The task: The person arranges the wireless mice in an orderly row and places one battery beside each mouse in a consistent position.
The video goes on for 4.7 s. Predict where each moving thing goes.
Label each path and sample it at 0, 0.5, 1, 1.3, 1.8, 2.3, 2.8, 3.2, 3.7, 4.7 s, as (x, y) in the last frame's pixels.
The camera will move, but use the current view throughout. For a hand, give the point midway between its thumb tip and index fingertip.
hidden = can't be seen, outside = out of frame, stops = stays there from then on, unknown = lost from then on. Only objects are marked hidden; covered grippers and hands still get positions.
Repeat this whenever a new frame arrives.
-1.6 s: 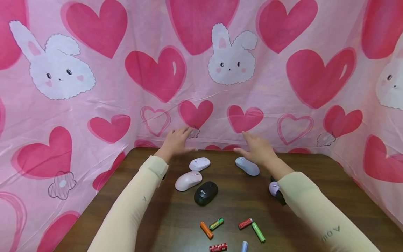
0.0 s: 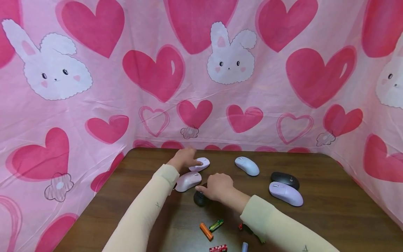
white wireless mouse: (200, 165) (200, 164) (200, 164) (198, 163) (191, 159) (181, 161) (168, 164) (158, 166) (150, 168) (146, 169)
small black mouse with logo: (201, 197) (201, 195) (201, 195) (202, 195) (203, 194) (206, 191) (206, 190) stops
left hand: (199, 161) (199, 168) (199, 169) (196, 167) (189, 163) (179, 164) (166, 167) (156, 169) (147, 172) (143, 172)
right hand: (204, 191) (203, 195) (202, 196) (201, 195) (201, 196) (206, 197) (207, 198) (207, 198) (208, 198) (211, 198)

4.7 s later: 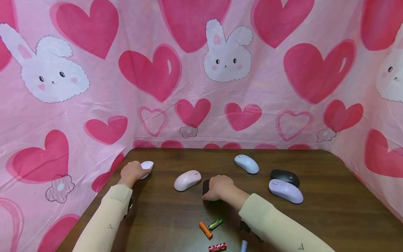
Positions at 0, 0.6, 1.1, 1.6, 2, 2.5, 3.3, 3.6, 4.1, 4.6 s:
pink wireless mouse: (187, 180) (187, 180) (187, 180) (187, 180) (188, 180) (187, 180) (176, 173) (171, 171) (165, 171) (164, 171)
small black mouse with logo: (207, 188) (207, 188) (207, 188) (207, 187) (207, 187) (207, 187) (207, 187) (206, 186) (204, 183) (202, 177)
left hand: (142, 172) (143, 168) (154, 164) (176, 170) (184, 181) (184, 185) (173, 179) (168, 178) (163, 177) (162, 177)
right hand: (209, 197) (210, 197) (211, 197) (210, 197) (210, 197) (210, 196) (209, 196) (209, 196) (207, 193) (204, 187)

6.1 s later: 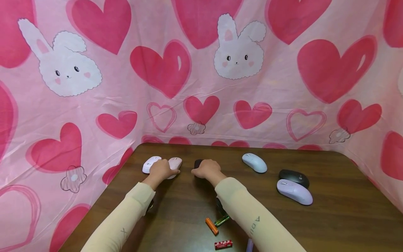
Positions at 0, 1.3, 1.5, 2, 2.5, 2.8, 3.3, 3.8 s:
right hand: (197, 172) (193, 172) (194, 172) (197, 170) (210, 168) (224, 165) (244, 166) (267, 171)

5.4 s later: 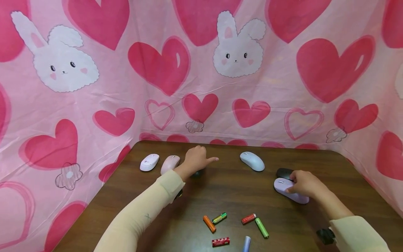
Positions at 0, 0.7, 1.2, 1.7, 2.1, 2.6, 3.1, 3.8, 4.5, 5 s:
left hand: (210, 161) (237, 163) (251, 161) (255, 158) (257, 158) (257, 160) (256, 162) (252, 162) (250, 164) (249, 163)
right hand: (291, 188) (290, 190) (290, 192) (289, 193) (289, 193) (289, 193) (289, 193) (289, 194) (290, 197) (286, 191)

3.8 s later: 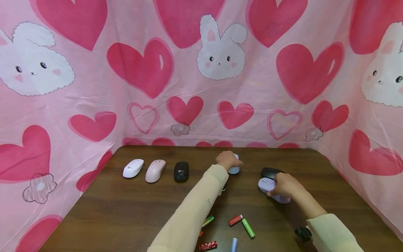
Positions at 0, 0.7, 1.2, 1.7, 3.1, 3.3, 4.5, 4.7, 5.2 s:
light blue wireless mouse: (234, 164) (232, 164) (230, 165) (225, 165) (210, 173) (209, 173) stops
lavender wireless mouse: (274, 190) (274, 191) (269, 187) (265, 184) (252, 175) (250, 174) (241, 173) stops
left hand: (237, 163) (236, 164) (234, 164) (229, 166) (213, 173) (212, 174) (210, 175) stops
right hand: (273, 193) (274, 196) (270, 190) (267, 187) (253, 175) (251, 174) (240, 172) (240, 172) (237, 173)

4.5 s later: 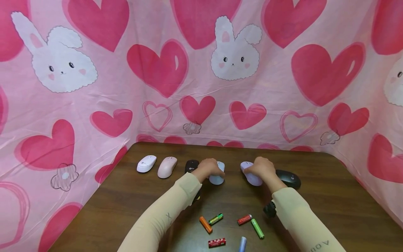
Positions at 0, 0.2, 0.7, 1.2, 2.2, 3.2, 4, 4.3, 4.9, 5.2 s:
long black wireless mouse: (288, 178) (288, 178) (288, 178) (288, 178) (288, 178) (282, 178) (284, 179) (283, 179) (280, 176) (279, 177)
right hand: (251, 172) (250, 173) (248, 174) (247, 174) (252, 172) (282, 173) (289, 179) (290, 181) (286, 179) (285, 181)

